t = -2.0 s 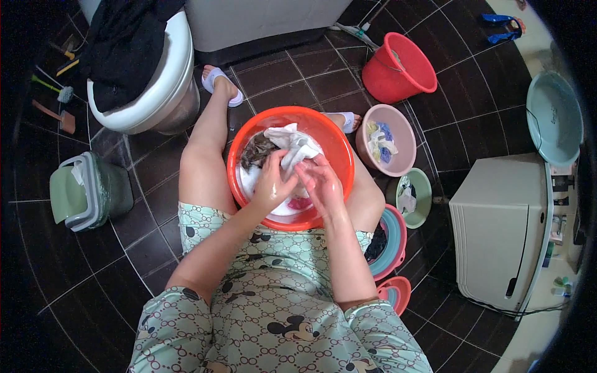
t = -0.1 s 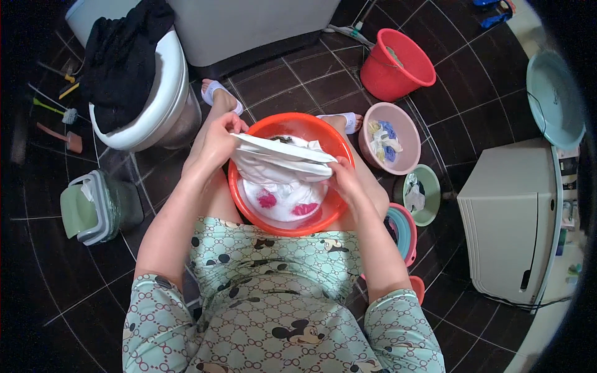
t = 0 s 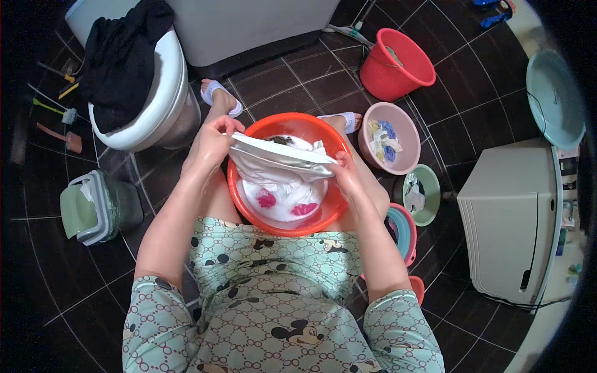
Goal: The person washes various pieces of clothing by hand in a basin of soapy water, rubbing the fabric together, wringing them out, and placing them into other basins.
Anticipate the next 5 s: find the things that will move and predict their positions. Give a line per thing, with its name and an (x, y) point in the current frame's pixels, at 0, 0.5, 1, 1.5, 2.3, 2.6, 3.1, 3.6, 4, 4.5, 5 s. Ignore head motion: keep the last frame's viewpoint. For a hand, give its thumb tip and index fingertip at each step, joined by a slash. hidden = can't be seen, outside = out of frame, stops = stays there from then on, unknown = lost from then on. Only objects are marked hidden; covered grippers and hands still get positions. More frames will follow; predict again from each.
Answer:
white garment with pink print: (283, 168) (281, 175) (291, 173) (319, 138) (283, 179) (280, 194) (275, 198) (289, 181) (350, 146) (295, 175) (289, 163)
left hand: (235, 142)/(229, 135) (228, 141)/(231, 146) (236, 165)/(253, 164) (256, 120)/(280, 86) (270, 195)/(275, 165) (266, 202)/(266, 189) (279, 178)/(273, 174) (261, 175)/(264, 165) (256, 93)/(290, 83) (248, 148)/(248, 145) (277, 137)/(279, 140)
right hand: (329, 163)/(334, 158) (317, 196)/(319, 190) (347, 161)/(349, 157) (390, 120)/(400, 107) (292, 187)/(297, 166) (286, 196)/(286, 193) (282, 193)/(284, 191) (323, 160)/(318, 161) (412, 112)/(402, 97) (332, 178)/(332, 167) (315, 145)/(317, 143)

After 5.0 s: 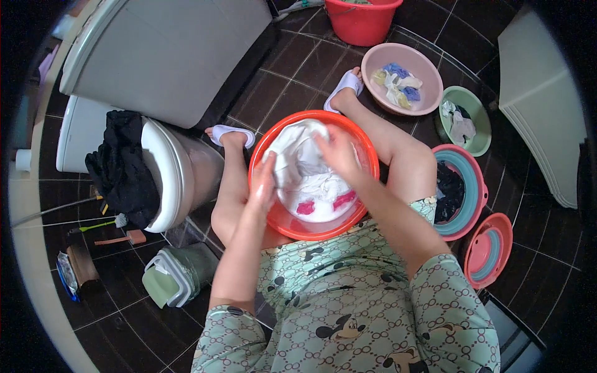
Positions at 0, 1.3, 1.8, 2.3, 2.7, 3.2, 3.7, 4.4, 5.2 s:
white garment with pink print: (303, 168) (319, 191) (326, 173) (325, 175) (329, 174) (322, 179) (330, 178) (318, 176) (327, 195)
left hand: (278, 153)/(284, 151) (298, 165)/(312, 163) (297, 170)/(312, 168) (294, 177)/(311, 175) (302, 181)/(315, 173) (306, 178)/(319, 173) (306, 176)/(318, 178) (292, 155)/(294, 156) (312, 166)/(308, 168)
right hand: (318, 138)/(321, 133) (301, 162)/(308, 167) (293, 179)/(302, 184) (295, 180)/(303, 185) (295, 191)/(306, 195) (302, 183)/(309, 187) (311, 178)/(320, 183) (325, 133)/(329, 151) (341, 167)/(341, 169)

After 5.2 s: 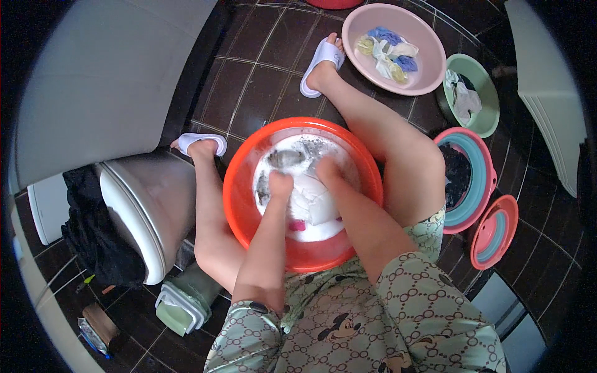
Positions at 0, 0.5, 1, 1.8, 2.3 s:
white garment with pink print: (309, 199) (308, 203) (313, 211) (308, 214) (316, 209)
left hand: (285, 175)/(281, 176) (274, 179)/(291, 175) (277, 202)/(293, 195) (280, 200)/(295, 196) (271, 205)/(287, 198)
right hand: (317, 162)/(318, 163) (278, 185)/(290, 191) (270, 214)/(278, 215) (281, 199)/(289, 202) (270, 220)/(282, 222)

